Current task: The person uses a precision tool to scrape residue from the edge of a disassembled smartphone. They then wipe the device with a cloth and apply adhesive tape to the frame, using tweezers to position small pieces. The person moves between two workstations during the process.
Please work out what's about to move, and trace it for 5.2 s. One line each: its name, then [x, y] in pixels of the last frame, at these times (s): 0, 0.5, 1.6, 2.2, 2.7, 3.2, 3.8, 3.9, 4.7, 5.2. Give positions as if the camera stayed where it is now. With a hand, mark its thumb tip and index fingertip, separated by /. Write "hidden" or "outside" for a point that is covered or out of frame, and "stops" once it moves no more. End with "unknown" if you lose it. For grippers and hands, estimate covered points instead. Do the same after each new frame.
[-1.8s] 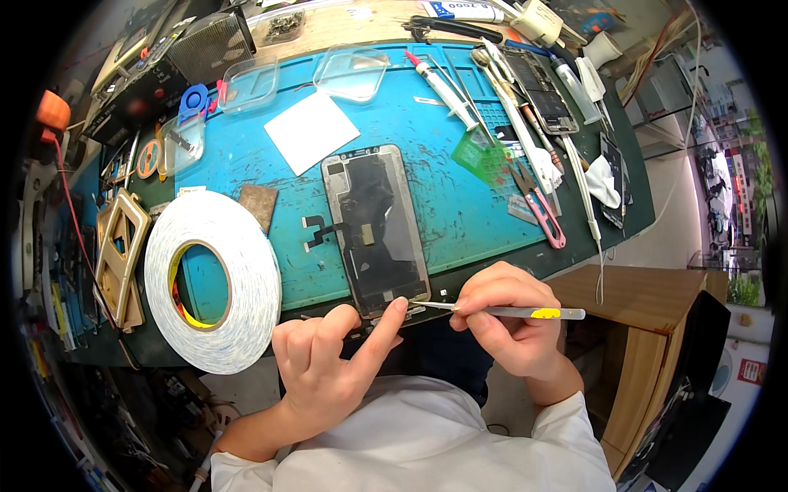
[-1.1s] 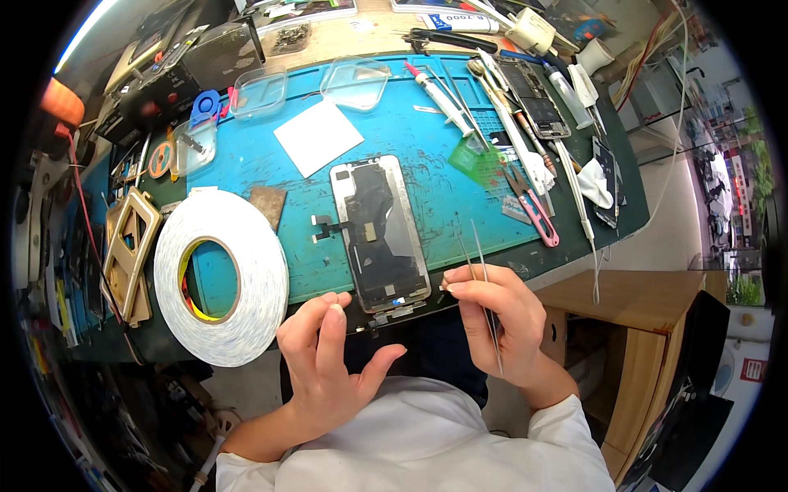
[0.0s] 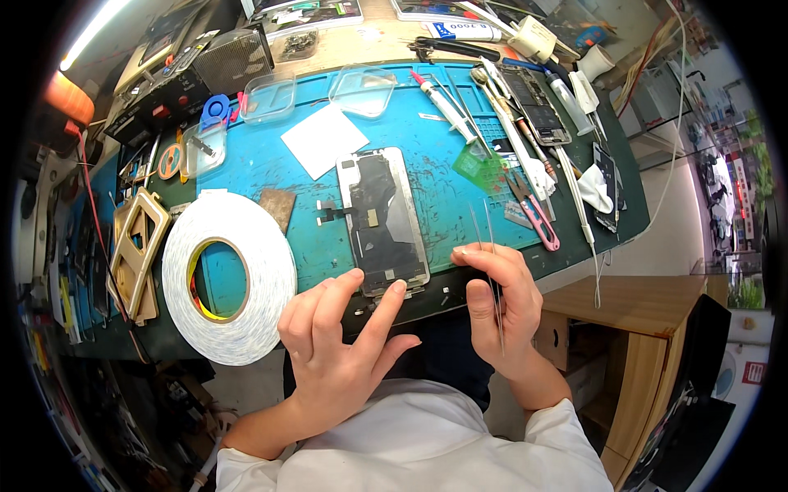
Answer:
metal tweezers with yellow label: [495, 280] [492, 282] [508, 329] [506, 316] [449, 373] [301, 381] [504, 211] [506, 214] [548, 271] [548, 271]
large white tape roll: [229, 278] [229, 278] [230, 276] [223, 276] [188, 341] [162, 375] [153, 372] [148, 370] [149, 382] [136, 381]
pink-handled thread snips: [534, 213] [534, 213] [534, 213] [534, 213] [534, 213] [534, 213] [468, 218] [449, 220] [131, 266] [113, 272]
left hand: [406, 340]/[392, 295] [405, 335]/[394, 291] [209, 277]/[139, 240] [170, 266]/[139, 219] [179, 343]/[102, 261] [153, 355]/[116, 310] [135, 334]/[91, 231] [141, 350]/[98, 238] [158, 409]/[111, 313] [110, 359]/[79, 323]
right hand: [460, 281]/[465, 254] [460, 281]/[463, 254] [483, 328]/[493, 295] [482, 312]/[489, 282] [389, 345]/[391, 303] [259, 306]/[255, 259] [514, 200]/[506, 179] [519, 198]/[516, 176] [135, 296]/[122, 243] [117, 300]/[116, 264]

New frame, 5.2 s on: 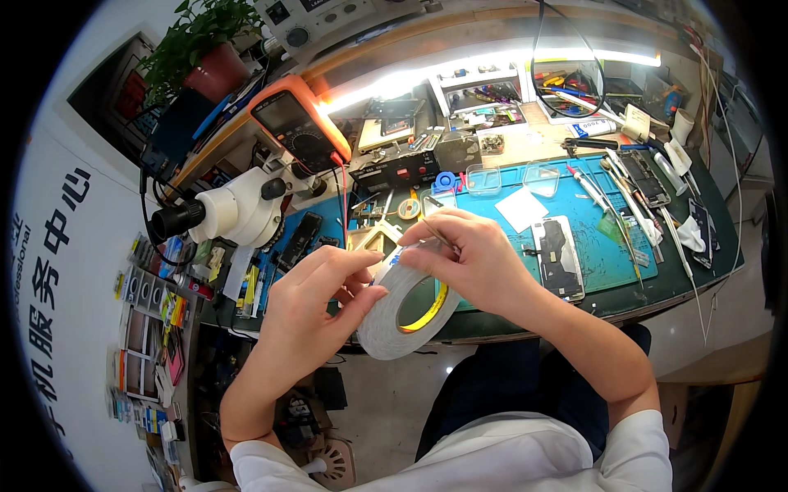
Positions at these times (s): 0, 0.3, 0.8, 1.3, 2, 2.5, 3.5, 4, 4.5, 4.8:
pink-handled thread snips: [436, 234] [435, 235] [431, 238] [433, 234] [433, 233] [435, 244] [427, 240] [421, 291] [406, 289] [405, 286]
left hand: [379, 292]/[380, 257] [374, 293]/[375, 265] [378, 301]/[376, 273] [379, 307]/[380, 273] [379, 303]/[380, 267] [366, 293]/[371, 266] [378, 298]/[384, 277] [378, 289]/[380, 273] [386, 293]/[392, 272] [387, 292]/[391, 271]
right hand: [406, 260]/[406, 243] [403, 261]/[403, 243] [400, 262]/[399, 248] [401, 263]/[396, 250] [399, 262]/[398, 246] [396, 267]/[396, 251] [402, 262]/[401, 238] [429, 311]/[425, 272] [424, 305]/[428, 281] [439, 300]/[440, 288]

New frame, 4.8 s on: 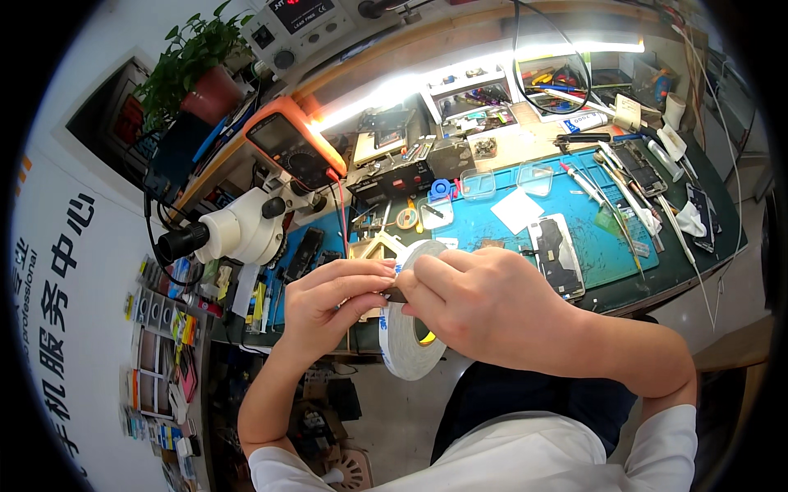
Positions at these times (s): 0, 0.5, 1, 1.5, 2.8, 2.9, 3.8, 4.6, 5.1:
metal tweezers with yellow label: [628, 239] [628, 239] [628, 239] [628, 239] [640, 250] [621, 276] [521, 298] [544, 305] [547, 298]
large white tape roll: [414, 312] [415, 312] [415, 312] [409, 297] [412, 269] [414, 269] [415, 268] [417, 266] [427, 264]
pink-handled thread snips: [399, 294] [400, 292] [427, 270] [429, 230] hidden hidden [640, 218] stops
left hand: [385, 300]/[388, 280] [386, 298]/[390, 279] [375, 286]/[384, 274] [360, 281]/[362, 250] [468, 321]/[422, 256] [470, 321]/[422, 258] [472, 329]/[424, 269] [469, 313]/[429, 257] [481, 321]/[438, 260]
right hand: [435, 305]/[436, 293] [433, 305]/[435, 291] [423, 293]/[423, 256] [414, 246]/[410, 228] [642, 238]/[630, 217] [623, 261]/[605, 234] [533, 290]/[516, 292] [554, 297]/[537, 305] [551, 300]/[533, 295]

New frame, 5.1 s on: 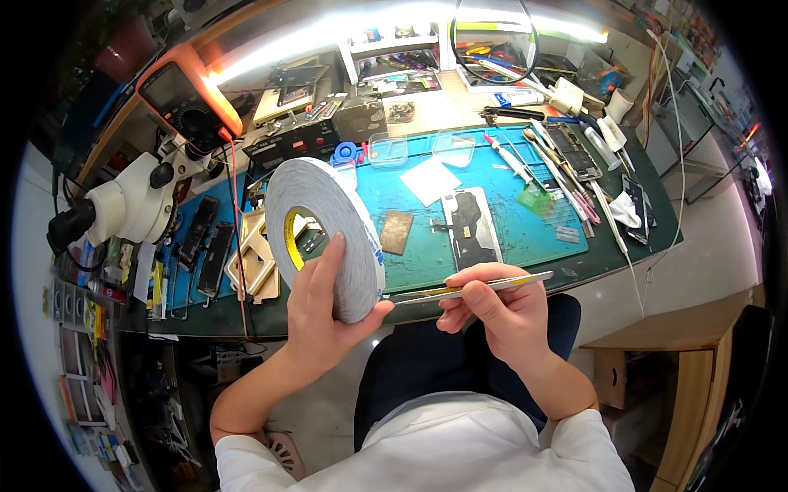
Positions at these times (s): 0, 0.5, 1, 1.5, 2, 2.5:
metal tweezers with yellow label: [470, 289] [469, 285] [476, 300] [480, 292] [464, 291] [469, 308]
small piece of tape: [387, 298] [388, 298] [390, 295] [394, 295] [398, 301] [415, 330]
left hand: [388, 304]/[336, 235] [389, 306]/[339, 237] [385, 301]/[340, 234] [390, 302]/[344, 234] [391, 304]/[352, 241] [364, 309]/[348, 241]
right hand: [471, 286]/[449, 279] [465, 283]/[442, 280] [462, 300]/[441, 298] [428, 306]/[428, 296] [404, 309]/[412, 302] [420, 338]/[428, 336]

